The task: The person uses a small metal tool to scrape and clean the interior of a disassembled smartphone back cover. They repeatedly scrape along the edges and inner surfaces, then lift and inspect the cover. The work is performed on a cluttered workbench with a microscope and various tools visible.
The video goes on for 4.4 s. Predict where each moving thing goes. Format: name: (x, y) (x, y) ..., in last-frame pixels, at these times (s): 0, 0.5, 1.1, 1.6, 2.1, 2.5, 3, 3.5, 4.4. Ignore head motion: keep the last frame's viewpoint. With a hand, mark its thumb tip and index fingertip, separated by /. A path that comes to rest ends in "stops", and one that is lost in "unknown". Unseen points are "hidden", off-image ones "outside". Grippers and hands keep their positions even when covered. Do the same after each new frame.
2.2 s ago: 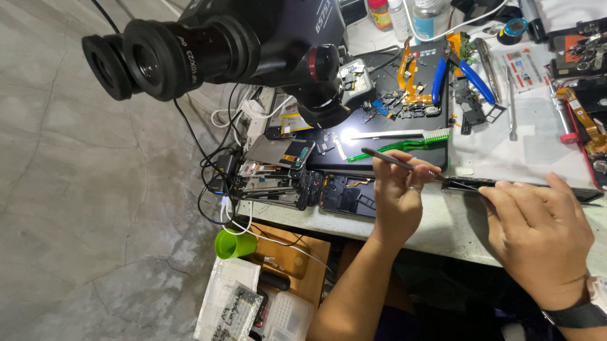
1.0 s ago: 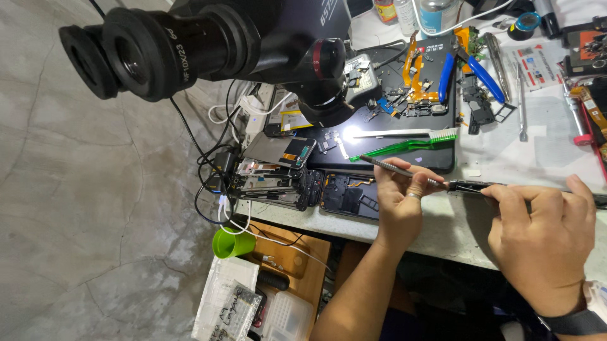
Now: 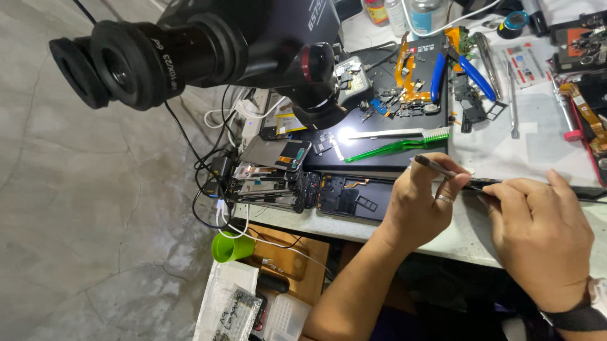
thin metal scraping tool: (444, 171) (445, 175) (407, 166) (415, 127) (430, 187) (411, 194) (418, 214) (429, 218) (465, 218)
disassembled smartphone frame with black panel: (526, 189) (527, 194) (523, 192) (530, 194) (511, 197) (508, 200) (523, 202) (519, 204) (522, 207)
left hand: (466, 177)/(450, 169) (467, 181)/(453, 172) (422, 163)/(411, 159) (433, 144)/(429, 118) (453, 191)/(434, 179) (433, 199)/(424, 190) (433, 218)/(432, 212) (449, 220)/(435, 209) (492, 213)/(483, 209)
right hand: (494, 201)/(495, 194) (497, 209)/(500, 194) (500, 207)/(509, 197) (511, 211)/(508, 197) (501, 227)/(491, 210) (500, 230)/(508, 211) (518, 215)/(533, 212) (523, 206)/(526, 200) (523, 205)/(528, 201)

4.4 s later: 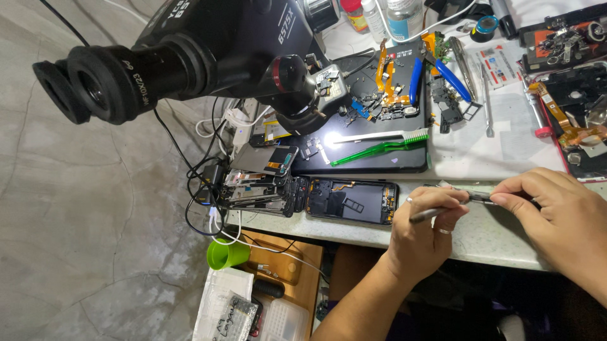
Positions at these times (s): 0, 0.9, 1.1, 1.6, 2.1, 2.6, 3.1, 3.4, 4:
thin metal scraping tool: (436, 211) (427, 203) (421, 208) (445, 199) (429, 186) (429, 185) (409, 176) (432, 175) (411, 155)
left hand: (462, 206)/(452, 202) (454, 200)/(448, 196) (441, 202)/(435, 200) (463, 201)/(468, 198) (444, 188)/(444, 184) (451, 187)/(444, 186) (432, 179)/(427, 176) (444, 180)/(441, 177) (433, 164)/(423, 158)
right hand: (498, 197)/(503, 193) (510, 215)/(485, 197) (515, 215)/(484, 199) (514, 211)/(486, 196) (514, 214)/(487, 202) (508, 208)/(488, 199) (512, 207)/(488, 195) (513, 205)/(489, 194) (510, 201)/(485, 189)

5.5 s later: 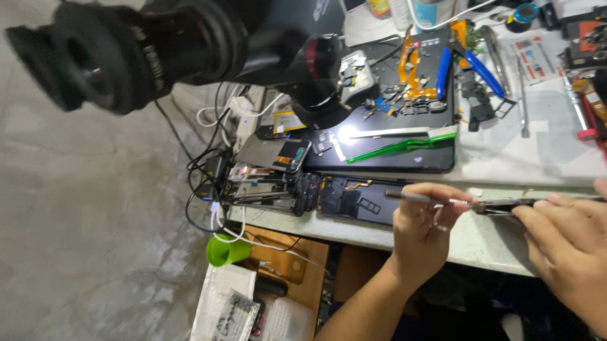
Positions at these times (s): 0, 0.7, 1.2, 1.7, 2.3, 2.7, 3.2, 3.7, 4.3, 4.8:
thin metal scraping tool: (432, 200) (471, 218) (472, 201) (481, 202) (462, 174) (426, 197) (432, 212) (433, 212) (434, 198) (431, 202)
disassembled smartphone frame with black panel: (543, 206) (551, 203) (550, 203) (557, 204) (560, 202) (549, 204) (545, 205) stops
left hand: (460, 204)/(445, 195) (501, 215)/(491, 210) (488, 203)/(483, 208) (500, 205)/(498, 209) (487, 188)/(477, 181) (455, 195)/(443, 189) (459, 210)/(446, 204) (460, 211)/(449, 207) (464, 203)/(449, 194) (460, 206)/(446, 197)
right hand: (533, 224)/(523, 209) (529, 228)/(524, 210) (524, 226)/(522, 209) (526, 229)/(521, 212) (527, 230)/(507, 206) (524, 230)/(505, 210) (526, 227)/(511, 211) (525, 227)/(514, 215) (522, 226)/(508, 209) (528, 233)/(512, 215)

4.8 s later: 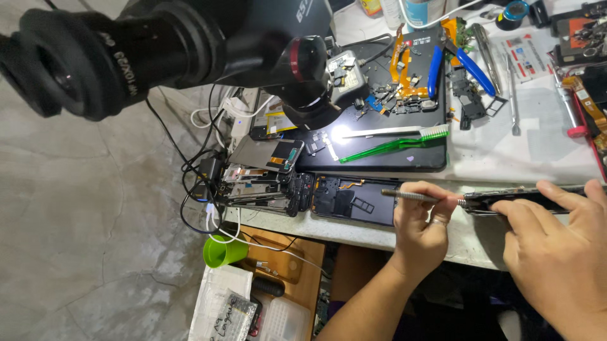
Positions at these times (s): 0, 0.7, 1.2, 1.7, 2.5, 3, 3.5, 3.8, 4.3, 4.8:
thin metal scraping tool: (425, 198) (429, 184) (429, 203) (426, 203) (438, 203) (431, 210) (434, 210) (437, 216) (430, 206) (435, 210)
disassembled smartphone frame with black panel: (537, 201) (542, 196) (547, 198) (549, 198) (555, 199) (553, 201) (549, 203) stops
left hand: (454, 201)/(440, 193) (456, 187)/(444, 181) (451, 202)/(437, 197) (450, 198)/(434, 198) (462, 201)/(447, 199) (458, 205)/(443, 203) (460, 208)/(444, 203) (471, 208)/(464, 208) (461, 205)/(454, 201) (464, 205)/(456, 204)
right hand: (522, 227)/(507, 210) (532, 215)/(530, 204) (542, 224)/(529, 203) (543, 224)/(526, 201) (542, 220)/(528, 198) (533, 231)/(516, 203) (531, 235)/(506, 207) (534, 237)/(509, 208) (530, 234)/(510, 210) (526, 236)/(506, 207)

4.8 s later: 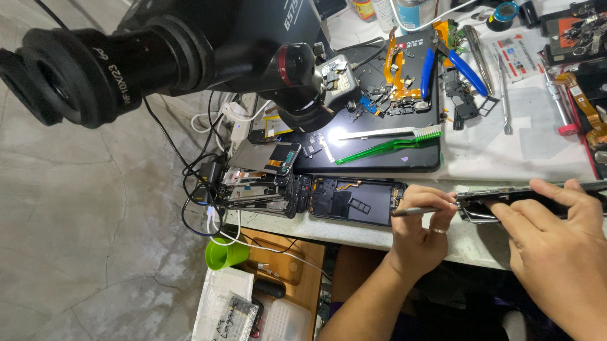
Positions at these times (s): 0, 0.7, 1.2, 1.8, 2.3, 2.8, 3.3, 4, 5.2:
thin metal scraping tool: (425, 209) (412, 217) (426, 217) (422, 214) (431, 213) (423, 212) (425, 207) (424, 202) (427, 198)
left hand: (454, 204)/(445, 202) (438, 211)/(429, 208) (456, 210)/(450, 210) (443, 205)/(435, 205) (454, 201)/(449, 204) (453, 207)/(441, 206) (450, 201)/(444, 202) (455, 201)/(445, 197) (458, 197)/(450, 193)
right hand: (515, 233)/(495, 205) (510, 234)/(493, 208) (512, 232)/(490, 203) (515, 231)/(492, 202) (514, 232)/(491, 202) (515, 229)/(495, 200) (515, 231)/(495, 198) (515, 232)/(490, 202) (524, 242)/(505, 213)

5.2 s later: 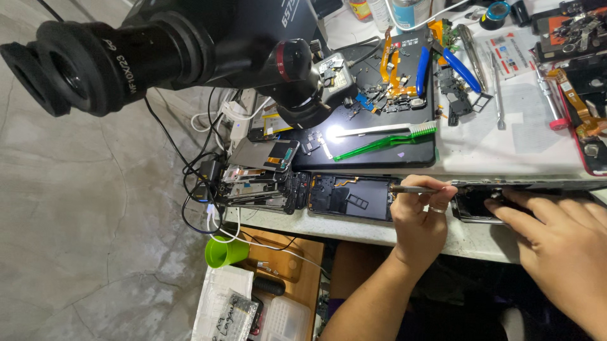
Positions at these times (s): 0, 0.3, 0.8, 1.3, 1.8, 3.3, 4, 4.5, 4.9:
thin metal scraping tool: (421, 190) (421, 190) (422, 186) (422, 183) (422, 182) (419, 164) (415, 199) (420, 166) (422, 159)
left hand: (451, 188)/(443, 185) (452, 189)/(442, 186) (454, 186)/(442, 182) (453, 183)/(439, 181) (453, 182)/(440, 181) (445, 171)/(433, 169) (442, 194)/(437, 192) (440, 175)/(434, 168) (440, 171)/(434, 166)
right hand: (516, 233)/(497, 205) (523, 236)/(496, 205) (523, 235)/(498, 206) (512, 234)/(497, 211) (489, 227)/(501, 193) (494, 230)/(487, 188) (493, 234)/(485, 187) (496, 232)/(487, 184) (498, 236)/(482, 180)

